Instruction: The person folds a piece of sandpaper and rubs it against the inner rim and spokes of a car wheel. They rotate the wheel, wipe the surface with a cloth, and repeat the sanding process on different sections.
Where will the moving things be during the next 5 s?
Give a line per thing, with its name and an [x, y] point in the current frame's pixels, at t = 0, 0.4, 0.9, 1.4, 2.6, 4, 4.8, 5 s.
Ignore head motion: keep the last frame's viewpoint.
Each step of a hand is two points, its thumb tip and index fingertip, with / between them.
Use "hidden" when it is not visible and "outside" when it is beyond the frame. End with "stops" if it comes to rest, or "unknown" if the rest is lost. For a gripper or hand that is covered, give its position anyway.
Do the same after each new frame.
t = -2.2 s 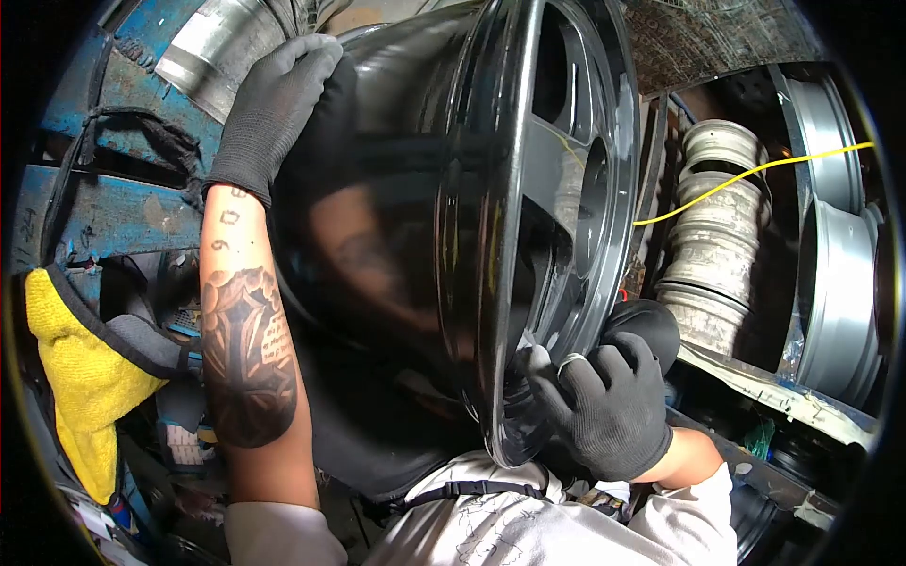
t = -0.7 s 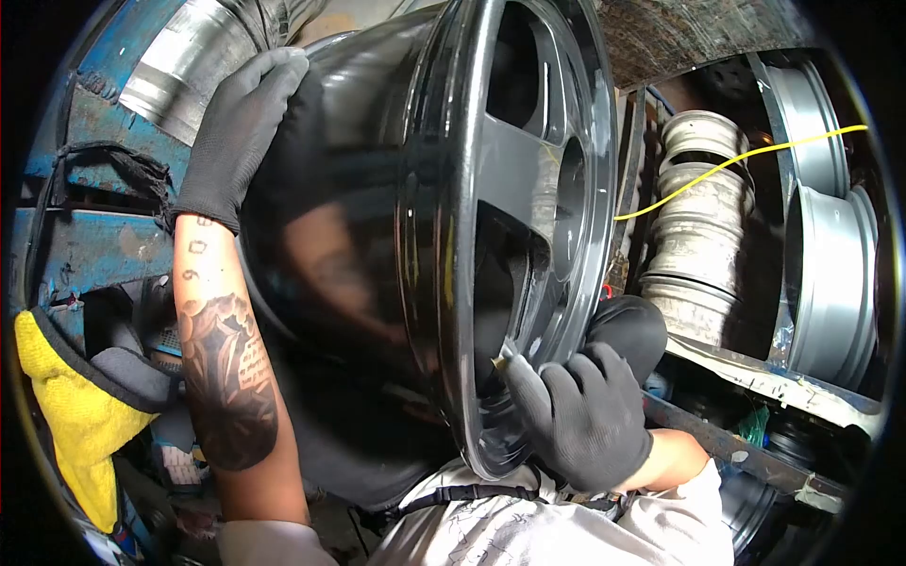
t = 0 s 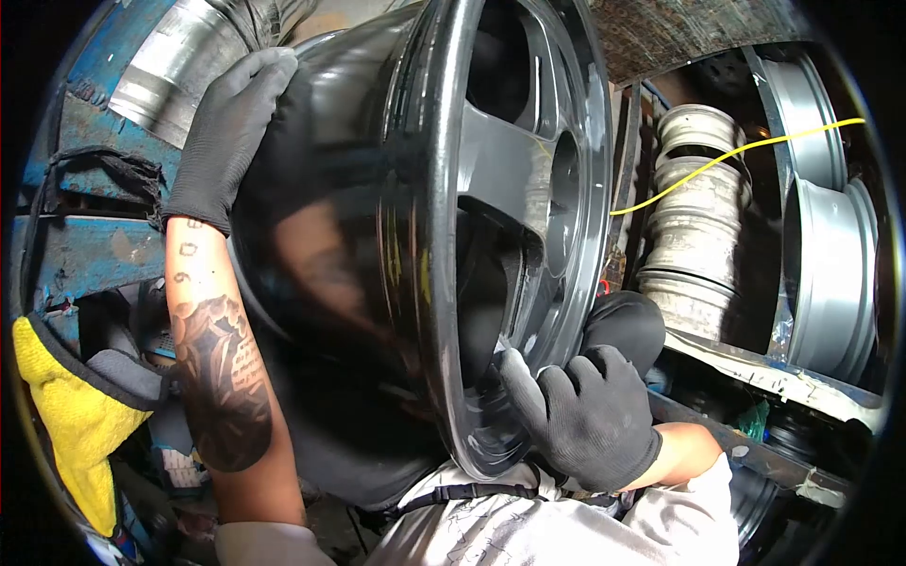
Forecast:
right hand: [553, 396]/[521, 355] [549, 381]/[523, 351] [567, 403]/[531, 357] [549, 390]/[518, 353] [550, 390]/[524, 355] [559, 375]/[519, 356] [565, 405]/[525, 374] [552, 384]/[512, 353]

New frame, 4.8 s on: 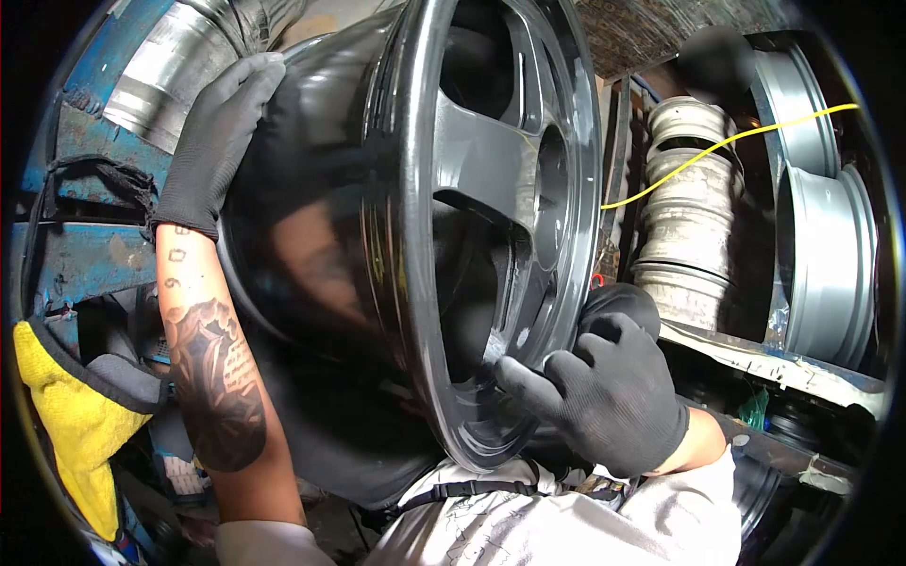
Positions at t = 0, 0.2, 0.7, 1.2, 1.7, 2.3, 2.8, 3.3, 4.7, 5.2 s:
dark gray five-spoke car wheel: [419, 216] [418, 217] [419, 216] [423, 218] [421, 216] [423, 213] [426, 211] [421, 173] [431, 179] [431, 179]
worn gray sandpaper with yellow backing: [494, 350] [495, 344] [496, 341] [491, 358] [494, 342] [500, 335] [496, 349] [575, 257] [637, 365] [636, 366]
left hand: [279, 63]/[283, 62] [277, 66]/[280, 62] [278, 69]/[280, 60] [276, 70]/[279, 63] [277, 65]/[278, 63] [279, 68]/[281, 61] [279, 66]/[284, 63] [227, 4]/outside [641, 383]/[621, 337] [635, 389]/[633, 337]
right hand: [558, 396]/[516, 365] [545, 376]/[503, 345] [540, 373]/[507, 346] [549, 412]/[505, 374] [538, 378]/[516, 344] [571, 375]/[531, 338] [562, 386]/[513, 361] [575, 264]/[570, 257] [658, 347]/[657, 315] [645, 358]/[644, 337]

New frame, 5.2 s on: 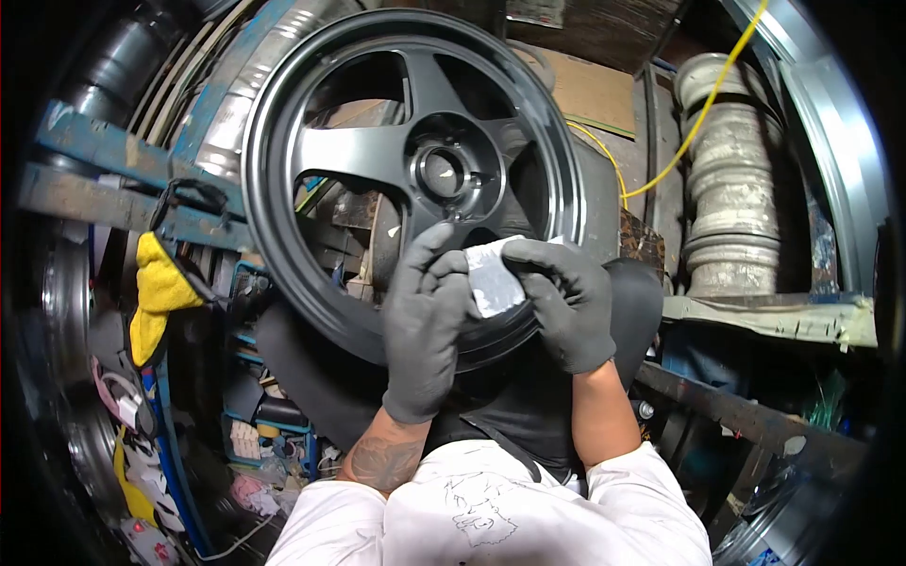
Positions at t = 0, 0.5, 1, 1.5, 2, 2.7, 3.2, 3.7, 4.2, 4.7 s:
worn gray sandpaper with yellow backing: [494, 276] [478, 275] [489, 300] [494, 337] [492, 343] [264, 441] hidden hidden hidden hidden
left hand: [470, 289]/[456, 236] [461, 294]/[415, 242] [474, 317]/[461, 297] [468, 327]/[462, 297] [475, 335]/[462, 311] [249, 438]/[240, 431] [267, 327]/[258, 323] [252, 335]/[247, 323] [261, 314]/[261, 316] [277, 318]/[269, 316]
right hand: [530, 277]/[515, 251] [503, 306]/[506, 250] [510, 308]/[506, 287] [511, 304]/[517, 286] [506, 309]/[509, 287] [518, 314]/[514, 268] [454, 291]/[440, 274] [438, 287]/[434, 274] [444, 291]/[445, 286] [460, 277]/[464, 277]

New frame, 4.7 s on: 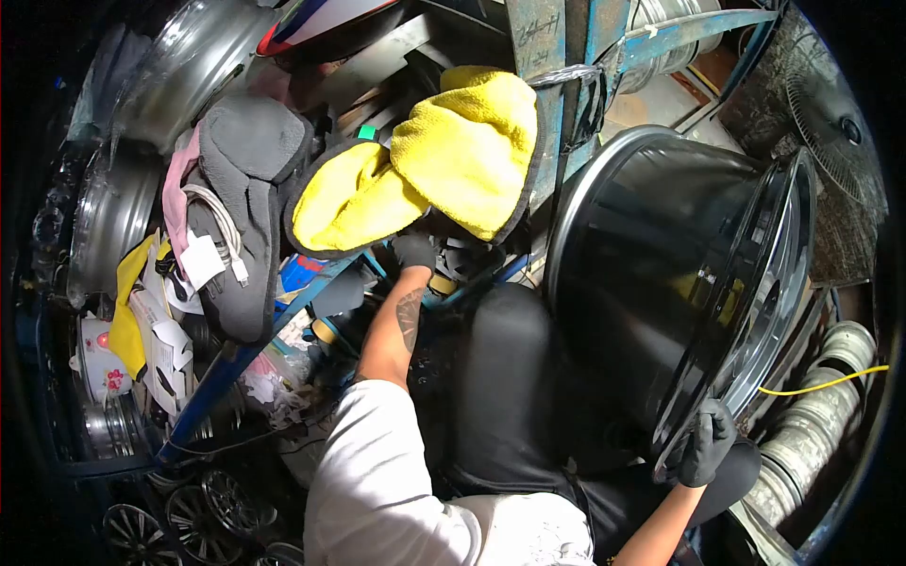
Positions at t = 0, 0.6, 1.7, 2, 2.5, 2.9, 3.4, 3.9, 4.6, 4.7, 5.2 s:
gray sandpaper with printed yellow backing: hidden hidden [471, 388] [583, 474] [598, 481] [585, 475] [572, 476] [575, 474] [568, 459] [571, 463] [573, 483]
left hand: [428, 244]/[419, 234] [448, 252]/[441, 255] [491, 404]/[480, 388] [591, 499]/[579, 477] [588, 496]/[581, 478] [582, 483]/[581, 479] [570, 467]/[571, 444] [572, 456]/[567, 457] [571, 464]/[559, 466] [569, 456]/[555, 455] [577, 485]/[581, 486]
right hand: [702, 414]/[698, 411] [704, 413]/[700, 413] [693, 471]/[704, 457] [618, 513]/[640, 493] [607, 496]/[603, 476] [592, 476]/[581, 459] [587, 487]/[595, 472] [590, 468]/[578, 451] [577, 463]/[574, 449] [588, 466]/[583, 453] [583, 474]/[569, 454]

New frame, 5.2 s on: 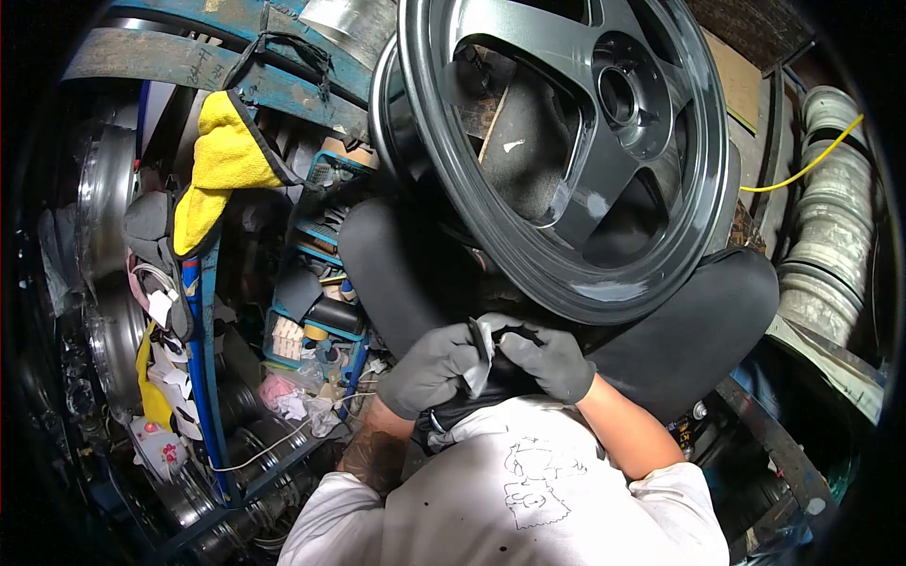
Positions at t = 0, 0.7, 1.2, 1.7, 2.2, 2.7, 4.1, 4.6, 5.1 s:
gray sandpaper with printed yellow backing: [478, 355] [492, 357] [488, 360] [497, 355] [498, 356] [501, 354] [482, 331] [491, 347] [505, 342]
left hand: [482, 355]/[495, 356] [474, 331]/[476, 323] [477, 332]/[473, 325] [488, 329]/[477, 328] [489, 331]/[483, 326] [492, 337]/[485, 330] [486, 330]/[476, 323] [497, 362]/[484, 348] [501, 348]/[489, 337]
right hand: [500, 343]/[483, 328] [518, 354]/[490, 334] [501, 348]/[487, 327] [507, 341]/[495, 330] [505, 339]/[504, 330] [508, 342]/[506, 333] [503, 336]/[500, 339] [498, 351]/[489, 336] [519, 353]/[498, 331]

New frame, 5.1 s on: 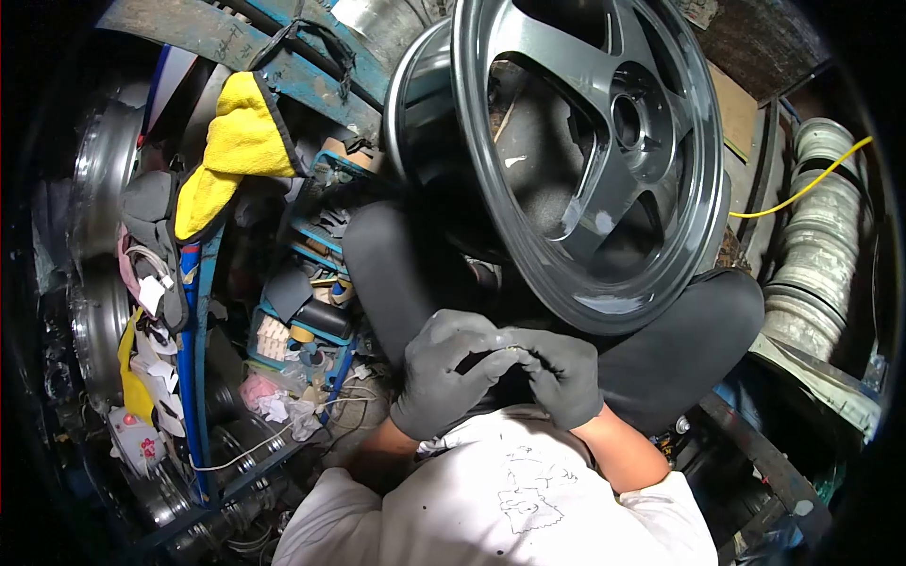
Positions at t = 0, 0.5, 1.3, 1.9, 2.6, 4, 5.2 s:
dark gray five-spoke car wheel: [563, 153] [563, 153] [564, 126] [553, 133] [561, 145] [555, 151] [557, 153]
gray sandpaper with printed yellow backing: [512, 348] [540, 345] outside outside [418, 27] stops
left hand: [508, 354]/[499, 342] [542, 354]/[526, 339] outside outside [439, 15]/[437, 23] [441, 15]/[441, 24] [440, 16]/[433, 18]
right hand: [524, 360]/[505, 337] [553, 366]/[564, 345] [603, 237]/[579, 187] [589, 239]/[579, 206] [584, 244]/[573, 214] [585, 242]/[577, 217] [596, 257]/[570, 212]

